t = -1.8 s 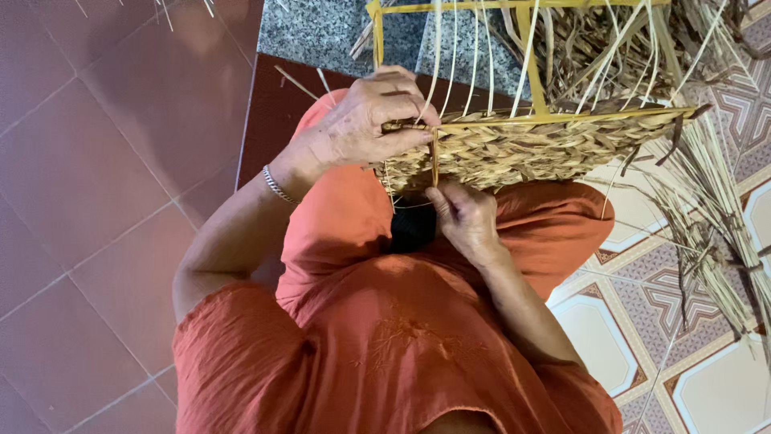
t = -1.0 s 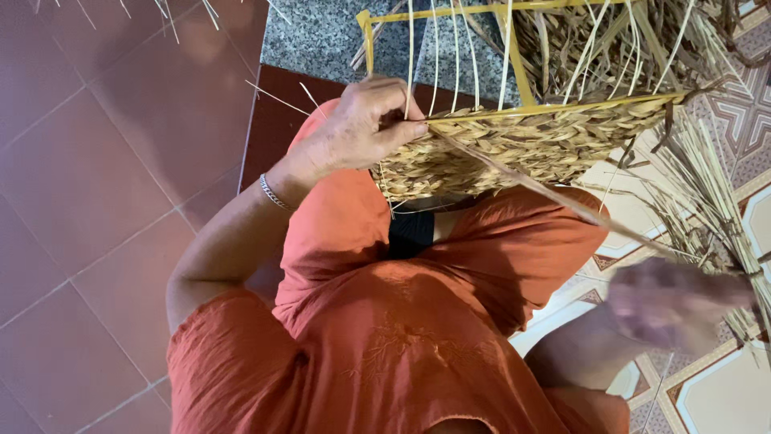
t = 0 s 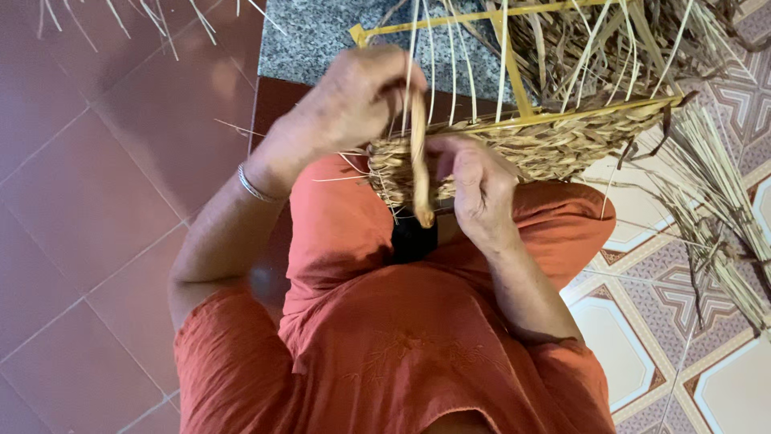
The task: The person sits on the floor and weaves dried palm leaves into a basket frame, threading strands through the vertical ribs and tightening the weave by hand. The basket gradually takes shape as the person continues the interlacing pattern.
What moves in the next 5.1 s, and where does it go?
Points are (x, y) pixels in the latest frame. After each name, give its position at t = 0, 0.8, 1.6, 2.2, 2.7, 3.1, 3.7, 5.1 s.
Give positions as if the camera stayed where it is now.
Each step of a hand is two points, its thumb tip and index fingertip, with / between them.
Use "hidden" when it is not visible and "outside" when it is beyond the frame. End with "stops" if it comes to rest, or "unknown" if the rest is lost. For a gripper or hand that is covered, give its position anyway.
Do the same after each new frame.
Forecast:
dried palm leaf strand: (419, 163) (395, 172) (423, 160) (515, 198) (494, 192) (462, 201) (544, 199) (408, 165)
left hand: (409, 89)/(416, 85) (431, 127)/(433, 116) (421, 96)/(435, 98) (393, 108)/(424, 116) (430, 102)/(425, 115) (420, 95)/(415, 119) (386, 96)/(423, 59) (431, 126)/(429, 117)
right hand: (448, 153)/(438, 158) (443, 166)/(441, 137) (458, 169)/(467, 174) (584, 242)/(593, 234) (456, 157)/(478, 163) (451, 190)/(464, 192) (647, 270)/(614, 249) (439, 170)/(443, 140)

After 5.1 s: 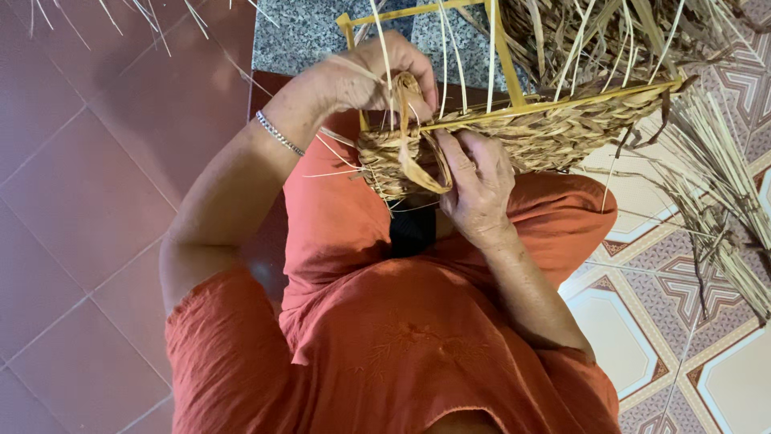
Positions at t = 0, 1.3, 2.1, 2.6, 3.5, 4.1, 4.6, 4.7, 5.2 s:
woven basket with yellow frame: (513, 125) (512, 117) (516, 108) (516, 104) (512, 116) (517, 121) stops
dried palm leaf strand: (407, 157) (431, 135) (443, 184) (462, 177) (483, 218) (436, 128) (394, 130) (401, 127) (495, 114)
left hand: (429, 116)/(428, 107) (404, 132)/(414, 62) (429, 119)/(430, 104) (428, 115)/(424, 106) (427, 93)/(422, 38) (423, 80)/(428, 62) (444, 96)/(448, 75) (447, 108)/(452, 93) (444, 112)/(450, 92)
right hand: (438, 162)/(442, 131) (441, 194)/(452, 188) (452, 189)/(457, 168) (476, 189)/(472, 191) (500, 171)/(488, 184) (468, 142)/(469, 130) (464, 154)/(461, 124) (464, 154)/(462, 125) (467, 145)/(476, 122)

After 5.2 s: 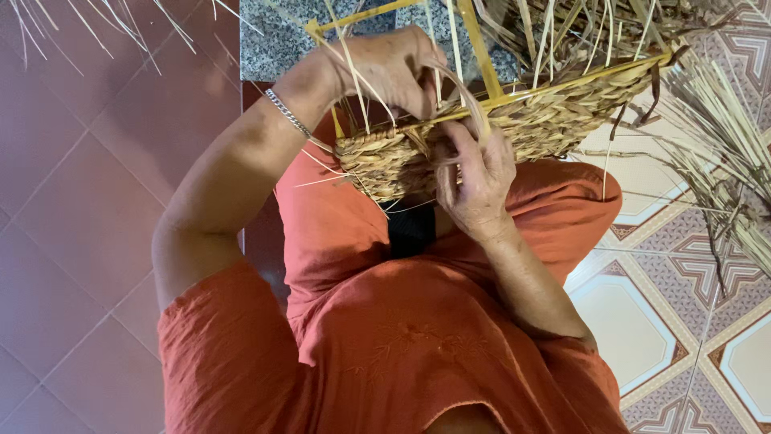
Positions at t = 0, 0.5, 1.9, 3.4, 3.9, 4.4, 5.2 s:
dried palm leaf strand: (472, 108) (385, 126) (472, 145) (453, 192) (367, 102) (400, 101) (404, 97)
left hand: (421, 110)/(425, 87) (416, 102)/(420, 100) (424, 96)/(408, 101) (408, 100)/(421, 87) (422, 99)/(415, 78) (420, 113)/(425, 96) (429, 104)/(423, 96)
right hand: (445, 145)/(449, 121) (429, 131)/(440, 138) (474, 161)/(492, 165) (451, 120)/(441, 154) (436, 159)/(423, 134) (450, 152)/(440, 125) (436, 129)/(444, 127)

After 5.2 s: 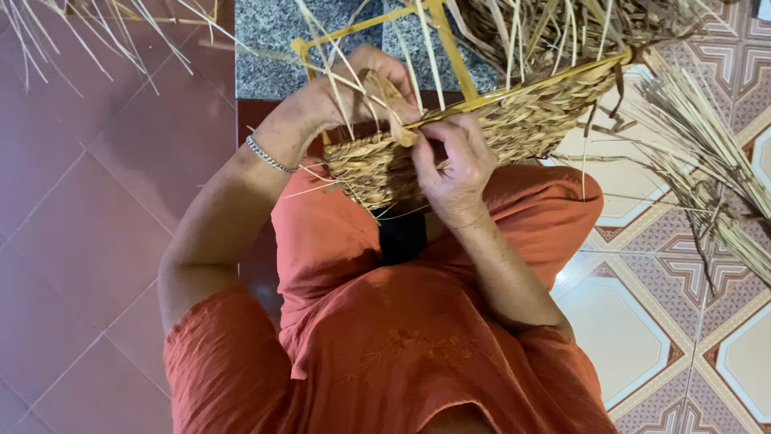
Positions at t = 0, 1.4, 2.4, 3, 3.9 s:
woven basket with yellow frame: (477, 116) (459, 119) (469, 118) (465, 117) (473, 112)
dried palm leaf strand: (393, 106) (408, 165) (461, 135) (506, 136) (436, 126)
left hand: (416, 111)/(411, 105) (380, 138)/(371, 118) (402, 128)/(389, 124) (327, 111)/(375, 82) (392, 71)/(402, 62)
right hand: (424, 133)/(430, 130) (429, 206)/(423, 209) (476, 145)/(486, 142) (585, 151)/(567, 153) (464, 127)/(462, 124)

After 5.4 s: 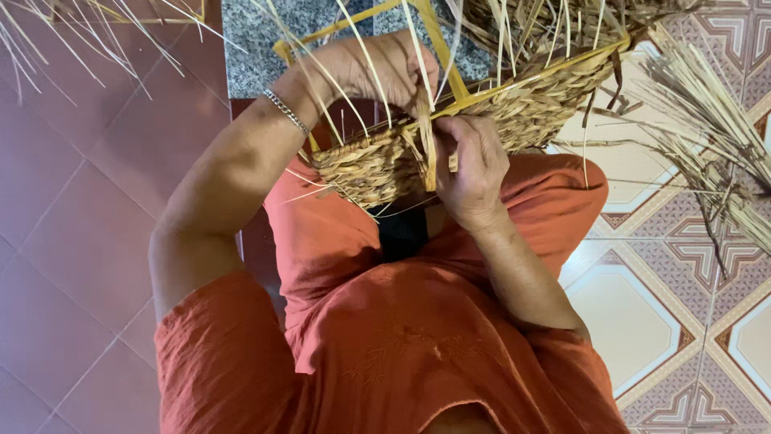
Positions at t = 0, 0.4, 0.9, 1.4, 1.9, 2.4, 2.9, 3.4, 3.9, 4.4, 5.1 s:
dried palm leaf strand: (426, 145) (406, 150) (410, 156) (461, 148) (469, 141) (455, 132) (501, 172) (462, 146) (448, 133) (444, 153) (427, 93)
left hand: (424, 105)/(430, 104) (424, 102)/(435, 93) (348, 148)/(368, 59) (394, 134)/(405, 107) (398, 138)/(414, 108) (416, 98)/(406, 108) (418, 98)/(422, 90) (380, 123)/(427, 64) (346, 116)/(386, 65) (404, 98)/(422, 82) (425, 118)/(428, 98)
right hand: (432, 131)/(445, 121) (429, 123)/(445, 124) (456, 142)/(462, 135) (500, 184)/(505, 174) (521, 178)/(528, 153) (452, 138)/(479, 151) (523, 187)/(509, 170) (471, 166)/(466, 181) (438, 108)/(441, 146) (437, 105)/(431, 141) (459, 158)/(463, 144)

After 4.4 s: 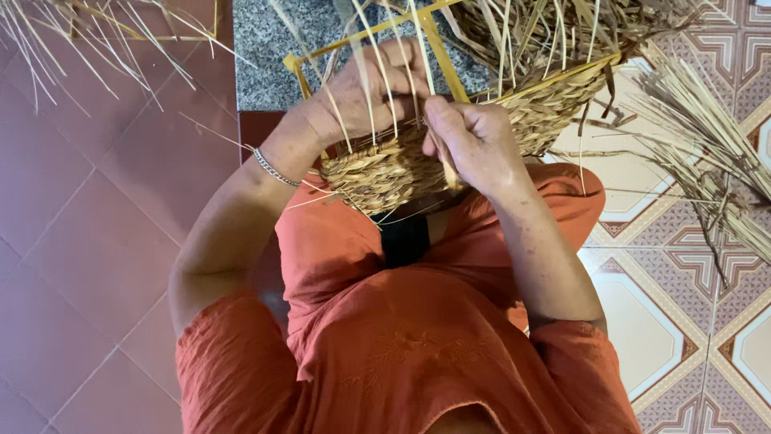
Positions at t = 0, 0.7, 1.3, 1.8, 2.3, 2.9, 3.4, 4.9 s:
woven basket with yellow frame: (470, 121) (468, 132) (464, 136) (459, 139) (463, 125) (461, 119) (458, 121) (458, 135)
dried palm leaf strand: (446, 157) (429, 99) (421, 120) (407, 119) (414, 102) (413, 88) (423, 93) (433, 165)
left hand: (407, 104)/(424, 89) (427, 123)/(430, 104) (419, 119)/(425, 120) (419, 132)/(425, 124) (422, 121)/(427, 115) (398, 119)/(402, 103) (401, 121)/(408, 95) (411, 144)/(419, 123)
right hand: (439, 109)/(433, 145) (461, 163)/(464, 149) (450, 160)/(442, 136) (443, 168)/(429, 142) (426, 135)/(438, 129) (431, 128)/(441, 125) (434, 132)/(441, 131) (467, 206)/(468, 189)

